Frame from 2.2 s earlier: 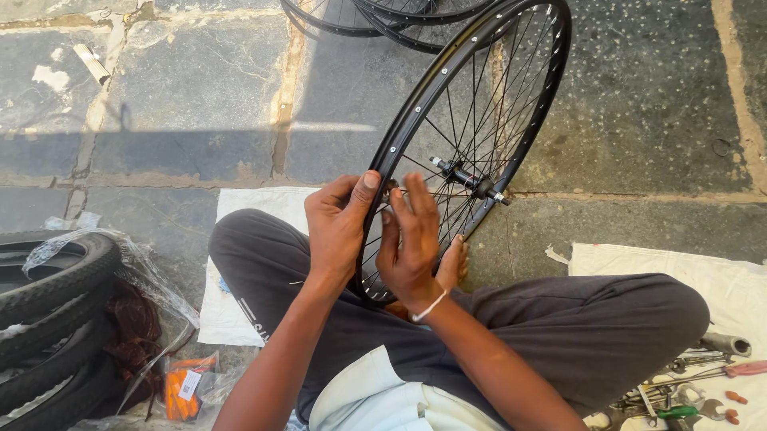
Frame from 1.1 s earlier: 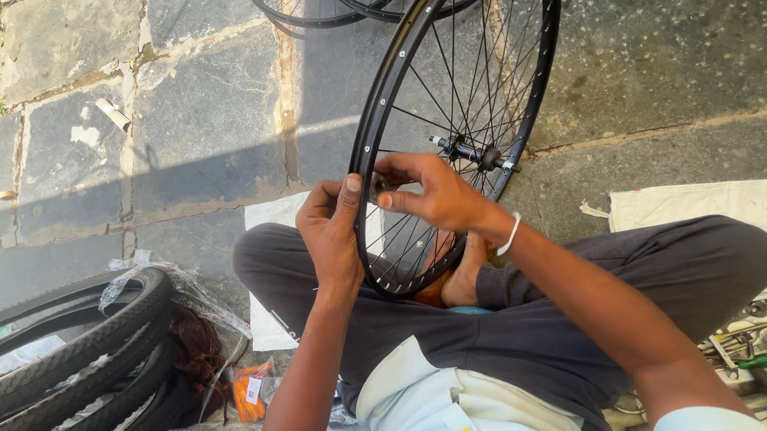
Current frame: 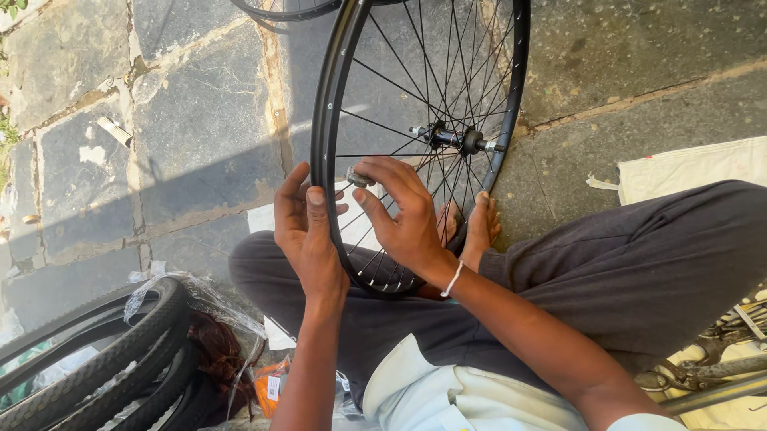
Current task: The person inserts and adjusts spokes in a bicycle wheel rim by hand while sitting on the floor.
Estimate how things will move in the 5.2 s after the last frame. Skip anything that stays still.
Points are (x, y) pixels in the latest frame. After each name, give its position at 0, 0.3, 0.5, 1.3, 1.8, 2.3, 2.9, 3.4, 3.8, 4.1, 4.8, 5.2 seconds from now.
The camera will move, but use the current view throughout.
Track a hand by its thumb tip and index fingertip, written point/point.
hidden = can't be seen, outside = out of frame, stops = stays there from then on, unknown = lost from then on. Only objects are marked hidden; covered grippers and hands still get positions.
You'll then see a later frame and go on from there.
round metal spoke wrench: (360, 177) (336, 188) (341, 181) (339, 179) (340, 177) (346, 178) (363, 182) (376, 155) (342, 161) (343, 163) (342, 163) (366, 157)
left hand: (318, 192)/(312, 168) (308, 188)/(315, 182) (309, 190)/(322, 182) (313, 177)/(328, 176) (315, 179)/(335, 179) (321, 180)/(341, 181) (327, 201)/(329, 190) (313, 149)/(326, 126) (310, 155)/(331, 170) (318, 155)/(341, 161) (317, 155)/(321, 158) (316, 179)/(312, 169)
right hand: (351, 202)/(355, 167) (345, 212)/(330, 177) (343, 202)/(340, 173) (341, 192)/(347, 177) (337, 199)/(338, 176) (351, 201)/(350, 183) (358, 182)/(358, 170) (370, 166)/(383, 137) (346, 187)/(338, 156) (345, 186)/(347, 160) (340, 170)/(336, 146) (365, 162)/(368, 149)

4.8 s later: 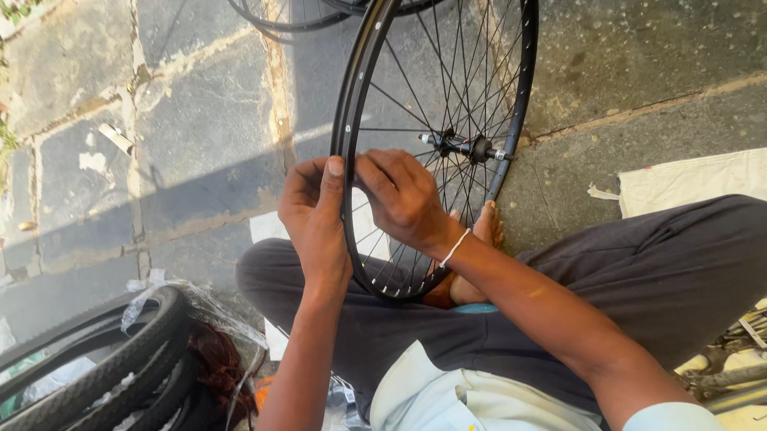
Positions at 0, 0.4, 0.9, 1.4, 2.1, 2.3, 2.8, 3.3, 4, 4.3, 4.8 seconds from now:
round metal spoke wrench: (358, 175) (381, 169) (360, 206) (356, 208) (362, 202) (370, 206) (372, 203) (370, 208) (366, 202) (364, 210) (395, 224)
left hand: (335, 166)/(337, 169) (335, 190)/(329, 180) (331, 215)/(338, 209) (330, 211)/(347, 211) (338, 215)/(353, 208) (345, 214)/(356, 207) (347, 210)/(358, 206) (346, 210)/(346, 204) (340, 209)/(350, 209) (338, 207)/(352, 208) (343, 233)/(355, 226)
right hand: (356, 181)/(355, 158) (381, 173)/(383, 161) (377, 235)/(364, 193) (356, 227)/(360, 202) (366, 224)/(360, 191) (369, 210)/(366, 191) (380, 221)/(368, 189) (365, 212)/(363, 187) (364, 225)/(357, 193) (360, 216)/(365, 199) (396, 238)/(400, 211)

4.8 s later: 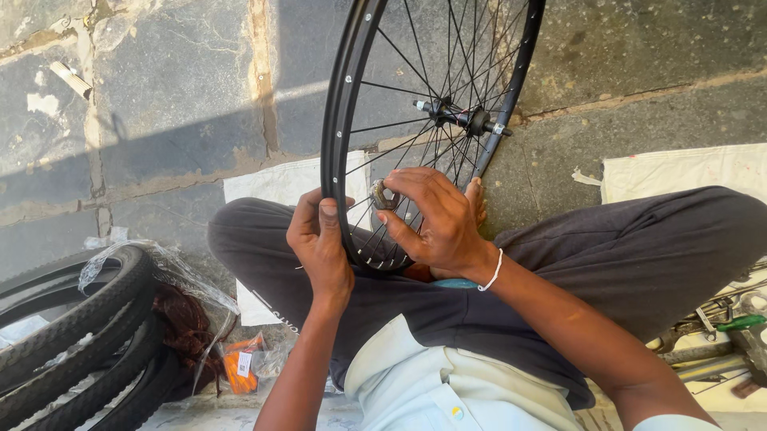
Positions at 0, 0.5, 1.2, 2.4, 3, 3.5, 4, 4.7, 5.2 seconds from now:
round metal spoke wrench: (385, 195) (361, 208) (355, 192) (362, 190) (377, 192) (366, 163) (335, 184) (344, 184) (341, 164)
left hand: (329, 201)/(342, 195) (332, 204)/(340, 200) (330, 199)/(350, 189) (331, 198)/(334, 185) (348, 230)/(344, 201) (322, 182)/(321, 158) (314, 189)/(324, 180) (320, 179)/(324, 172) (314, 206)/(320, 186)
right hand: (385, 210)/(392, 182) (361, 205)/(355, 185) (357, 209)/(368, 190) (365, 203)/(363, 180) (383, 198)/(382, 184) (352, 186)/(364, 158) (343, 191)/(339, 165) (352, 188)/(351, 164) (349, 176)/(349, 156)

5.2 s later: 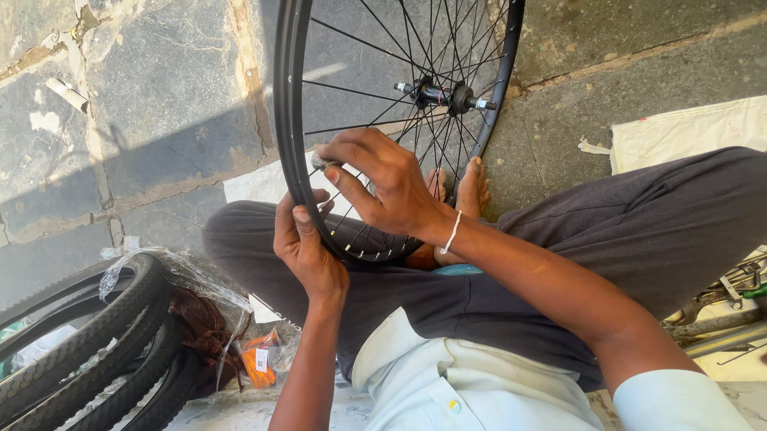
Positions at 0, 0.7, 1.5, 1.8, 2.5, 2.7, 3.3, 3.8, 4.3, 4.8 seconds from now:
black spoked bicycle wheel: (412, 93) (424, 96) (429, 95) (428, 94) (428, 89) (429, 91) (429, 91) (423, 90) (426, 90) (421, 99)
round metal spoke wrench: (324, 162) (348, 200) (354, 199) (354, 204) (351, 197) (350, 204) (352, 192) (329, 169) (332, 179) (377, 158)
left hand: (301, 207)/(307, 185) (314, 214)/(328, 201) (322, 210)/(317, 200) (325, 210)/(326, 194) (321, 211)/(333, 200) (323, 209)/(338, 199) (301, 209)/(316, 179) (299, 186)/(309, 178) (303, 181)/(320, 176) (300, 174)/(327, 197)
right hand: (333, 174)/(330, 153) (359, 228)/(338, 196) (369, 220)/(348, 197) (354, 203)/(337, 187) (359, 220)/(339, 187) (355, 199)/(349, 184) (354, 210)/(360, 185) (334, 201)/(313, 150) (331, 188)/(334, 168) (368, 178)/(369, 145)

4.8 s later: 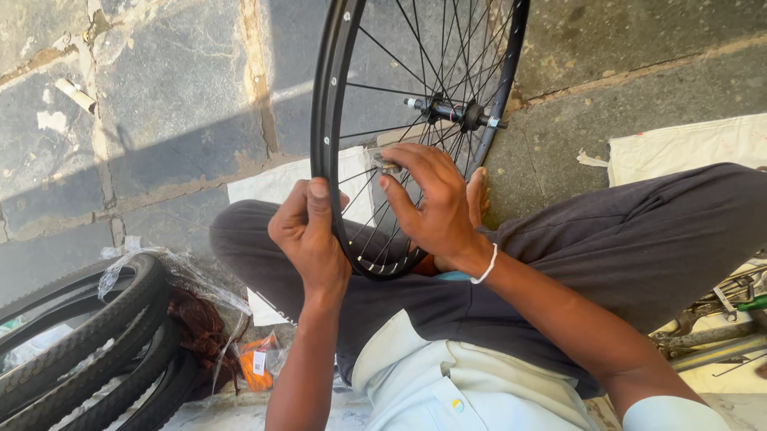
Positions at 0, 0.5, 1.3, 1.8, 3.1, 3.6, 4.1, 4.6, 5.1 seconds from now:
round metal spoke wrench: (387, 165) (344, 194) (336, 189) (336, 203) (351, 202) (356, 202) (357, 195) (362, 199) (365, 201)
left hand: (315, 178)/(338, 201) (316, 192)/(334, 196) (303, 203)/(316, 205) (309, 205)/(320, 201) (323, 201)/(340, 196) (328, 206)/(340, 195) (326, 201)/(336, 210) (332, 203)/(348, 194) (316, 205)/(329, 219)
right hand: (378, 184)/(380, 153) (345, 197)/(346, 181) (352, 223)/(321, 180) (339, 201)/(334, 183) (353, 209)/(348, 187) (355, 203)/(356, 191) (366, 223)/(352, 190) (357, 222)/(363, 196) (368, 227)/(373, 201)

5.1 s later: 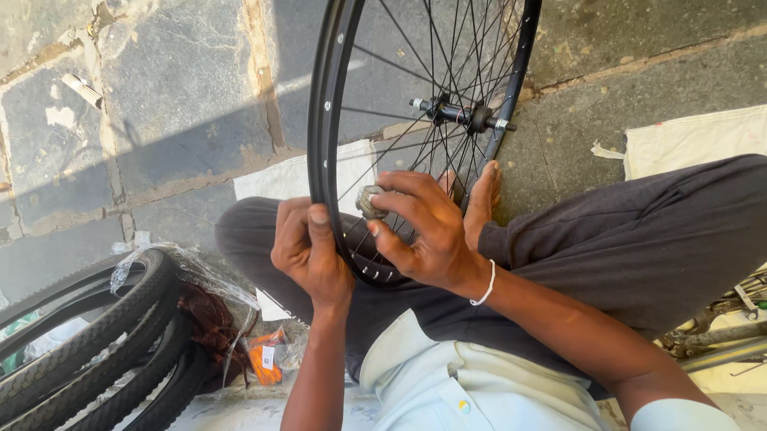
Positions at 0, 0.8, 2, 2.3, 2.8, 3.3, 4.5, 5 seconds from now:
black spoked bicycle wheel: (436, 113) (433, 109) (440, 106) (440, 106) (440, 109) (433, 104) (435, 99) (434, 97)
round metal spoke wrench: (372, 201) (338, 206) (371, 201) (354, 204) (350, 207) (354, 158) (334, 166) (338, 162)
left hand: (321, 206)/(335, 219) (310, 201)/(322, 192) (324, 213)/(347, 234) (320, 212)/(337, 217) (318, 205)/(338, 197) (304, 169)/(318, 173) (302, 161)/(322, 164) (305, 162)/(322, 174)
right hand: (374, 228)/(379, 201) (346, 201)/(341, 184) (375, 199)/(373, 177) (358, 231)/(342, 193) (352, 225)/(353, 201) (349, 180)/(345, 144) (334, 184)/(337, 161) (336, 185)/(321, 143)

